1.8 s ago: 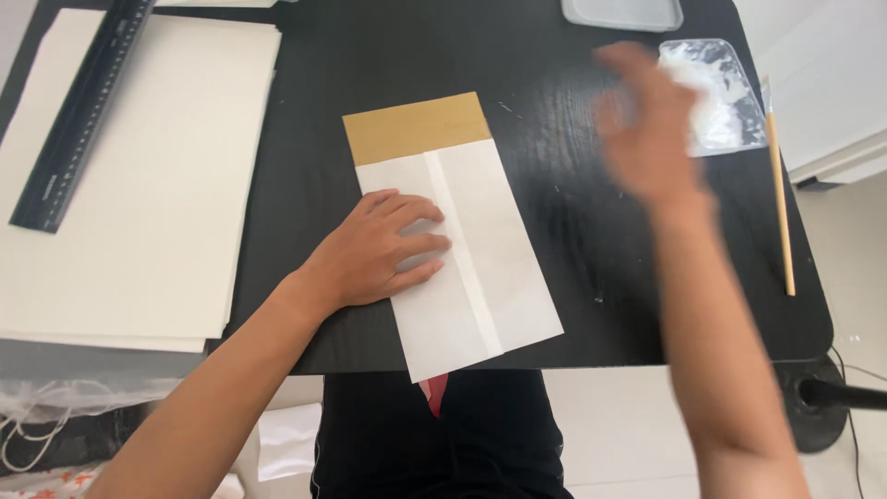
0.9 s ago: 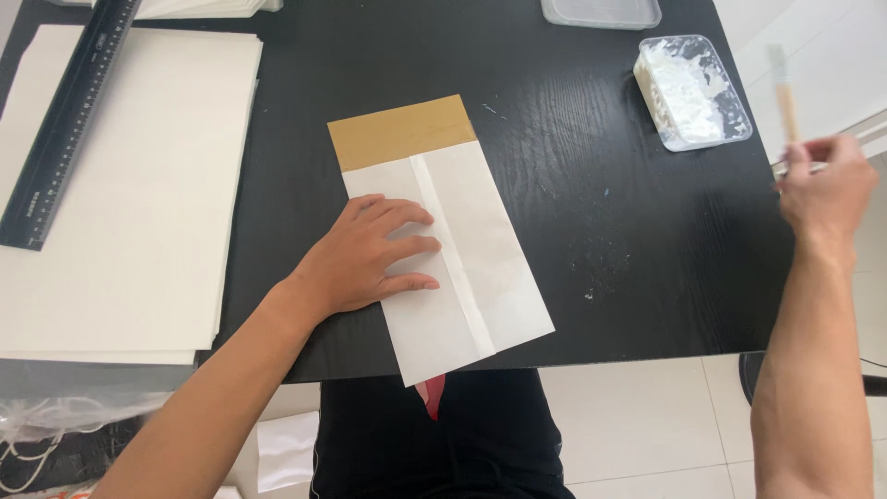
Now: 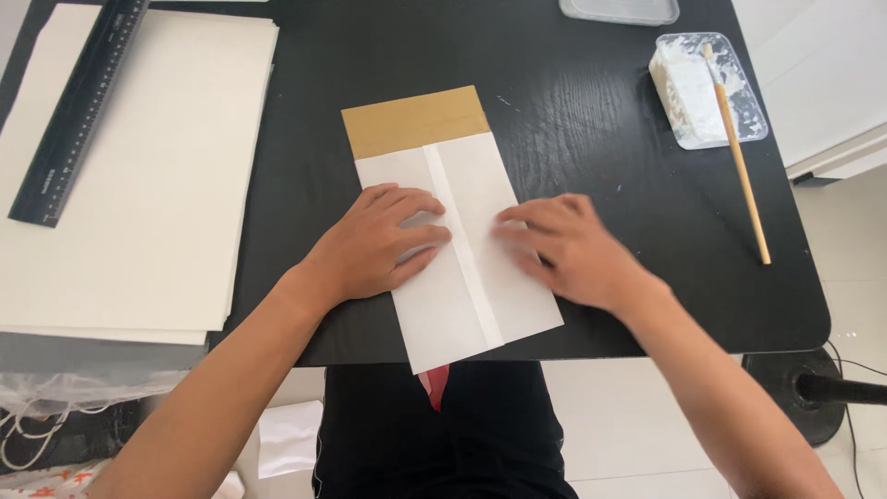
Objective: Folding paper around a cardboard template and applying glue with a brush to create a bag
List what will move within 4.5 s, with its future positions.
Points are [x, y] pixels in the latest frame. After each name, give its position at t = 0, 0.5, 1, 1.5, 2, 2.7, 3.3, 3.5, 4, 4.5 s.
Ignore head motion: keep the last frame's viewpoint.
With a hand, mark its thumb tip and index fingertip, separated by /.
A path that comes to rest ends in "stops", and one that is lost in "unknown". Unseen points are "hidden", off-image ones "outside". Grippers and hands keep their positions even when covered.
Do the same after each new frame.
wooden-handled glue brush: [739, 159] [739, 159] [787, 142] [743, 154] stops
right hand: [517, 253]/[497, 239] [718, 181]/[798, 138] [788, 153]/[795, 147] [743, 159]/[772, 135] [473, 319]/[457, 263] [491, 333]/[477, 293] [458, 275]/[455, 239] [455, 294]/[450, 248] [407, 390]/[391, 303] [456, 334]/[464, 267]

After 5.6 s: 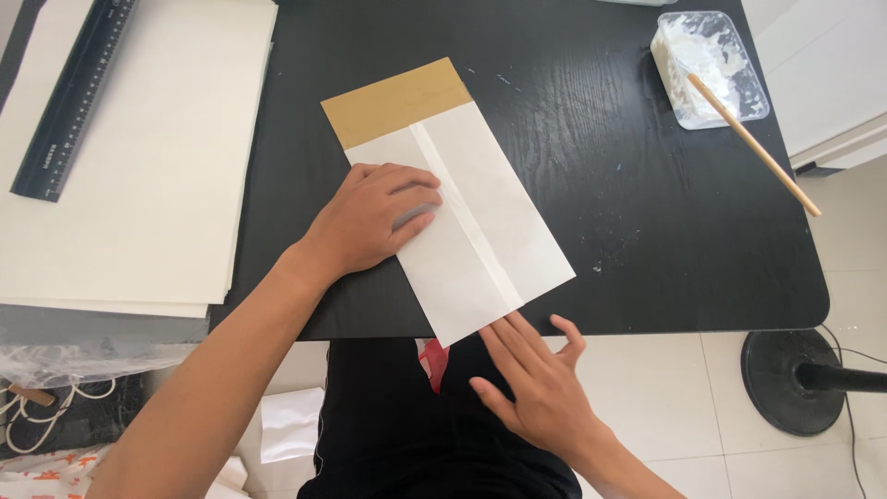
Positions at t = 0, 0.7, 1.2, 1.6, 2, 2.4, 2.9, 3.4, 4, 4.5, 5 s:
white paper bag wrapped around a brown cardboard template: [448, 195] [446, 189] [436, 193] [438, 189] [439, 191] [441, 189] [435, 187] [438, 188] [435, 184] [434, 184] [433, 160]
left hand: [428, 212]/[436, 208] [431, 239]/[433, 228] [385, 279]/[388, 264] [397, 267]/[406, 268] [488, 232]/[484, 230] [504, 228]/[497, 226] [396, 255]/[399, 254] [383, 243]/[388, 258] [387, 241]/[392, 249] [391, 239]/[388, 245] [391, 211]/[387, 209]
right hand: [473, 373]/[482, 333] [423, 352]/[434, 292] [423, 354]/[443, 315] [436, 350]/[453, 304] [434, 349]/[455, 305] [431, 347]/[453, 302] [423, 333]/[440, 278] [420, 336]/[441, 289] [417, 326]/[437, 255] [476, 285]/[483, 221] [528, 212]/[516, 189]

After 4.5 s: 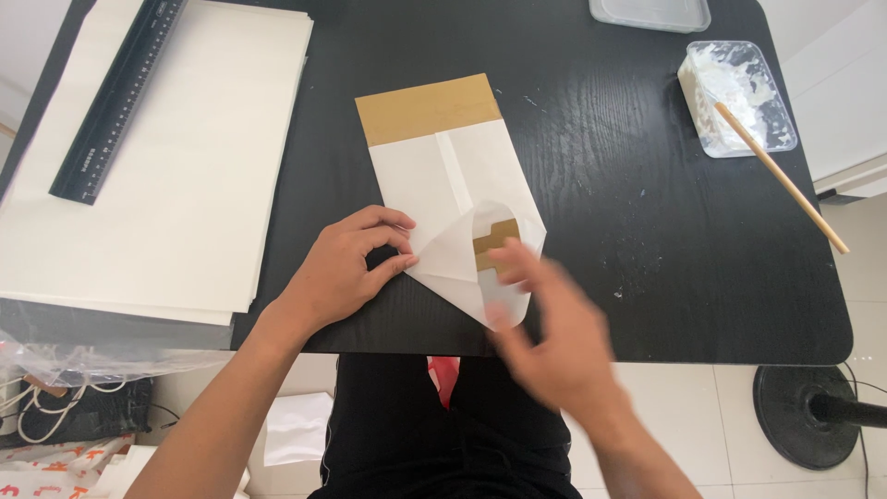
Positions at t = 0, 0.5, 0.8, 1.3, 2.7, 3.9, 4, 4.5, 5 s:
white paper bag wrapped around a brown cardboard template: [456, 202] [456, 179] [462, 160] [460, 158] [456, 156] [458, 159] [458, 160] [473, 177] [471, 176]
left hand: [411, 257]/[408, 262] [412, 228]/[408, 226] [413, 200]/[415, 199] [414, 195]/[416, 196] [412, 195]/[412, 198] [413, 195]/[418, 195] [413, 197]/[417, 196] [414, 203]/[417, 204] [412, 206]/[415, 206]
right hand: [495, 307]/[505, 245] [548, 235]/[536, 212] [560, 203]/[537, 182] [563, 217]/[538, 201] [410, 284]/[421, 222] [558, 195]/[551, 168] [551, 183]/[539, 157] [521, 148]/[516, 143] [424, 204]/[437, 202]

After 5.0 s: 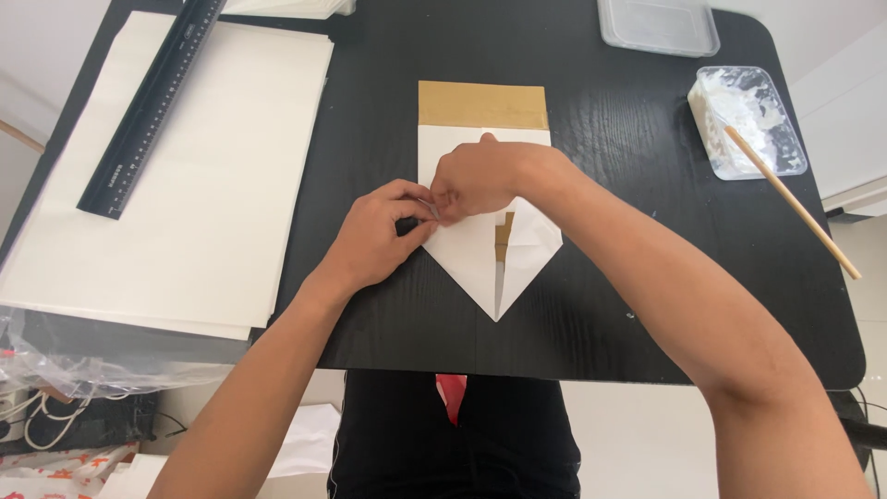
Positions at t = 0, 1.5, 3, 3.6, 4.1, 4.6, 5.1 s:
left hand: [432, 225]/[434, 225] [434, 225]/[441, 218] [549, 211]/[537, 207] [502, 176]/[517, 175] [502, 201]/[514, 179] [497, 209]/[512, 198] [496, 192]/[510, 196]
right hand: [443, 223]/[454, 221] [563, 226]/[558, 221] [556, 238]/[555, 232] stops

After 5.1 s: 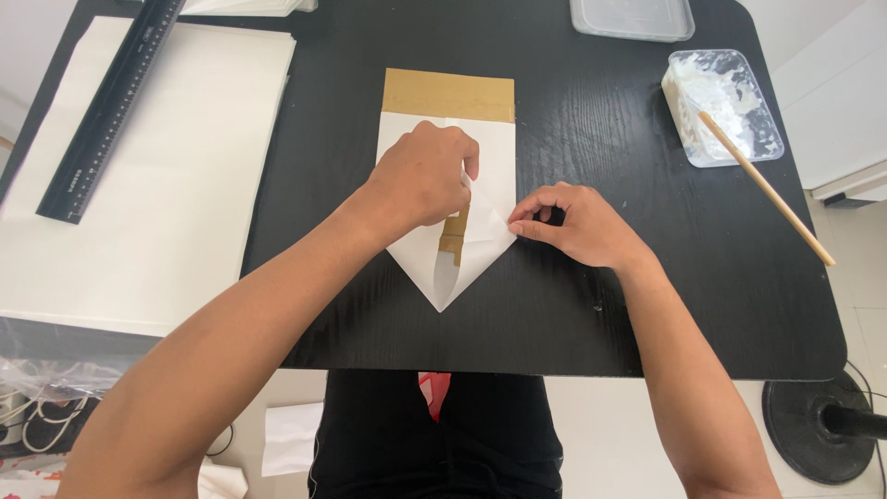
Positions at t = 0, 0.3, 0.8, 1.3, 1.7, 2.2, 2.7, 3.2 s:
left hand: [448, 182]/[463, 185] [450, 166]/[466, 167] [445, 150]/[463, 151] [378, 199]/[387, 199] [379, 198]/[389, 202] [459, 214]/[445, 144] [431, 181]/[460, 146] [432, 167]/[453, 158]
right hand: [513, 228]/[511, 220] [513, 230]/[510, 220] [513, 223]/[510, 217] [495, 215]/[486, 207] [488, 202]/[482, 198] [498, 212]/[492, 211] [495, 218]/[498, 212] [494, 221]/[493, 218]

